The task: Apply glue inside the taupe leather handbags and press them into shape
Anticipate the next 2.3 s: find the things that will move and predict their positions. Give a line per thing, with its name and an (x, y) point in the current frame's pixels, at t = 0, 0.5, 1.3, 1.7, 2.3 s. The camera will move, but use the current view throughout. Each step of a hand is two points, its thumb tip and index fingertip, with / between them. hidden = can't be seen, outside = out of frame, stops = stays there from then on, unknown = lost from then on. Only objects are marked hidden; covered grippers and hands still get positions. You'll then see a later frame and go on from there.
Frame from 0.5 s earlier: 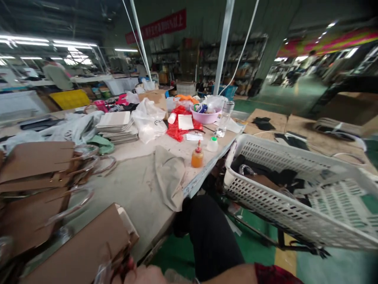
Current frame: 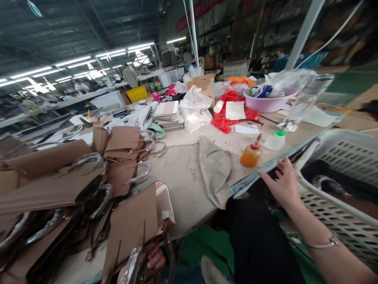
amber glue bottle with red nozzle: (251, 155) (249, 152) (226, 280) outside outside
right hand: (257, 172)/(284, 157) (237, 162)/(258, 149) outside/(214, 254) (220, 283)/(205, 260) (220, 278)/(205, 268)

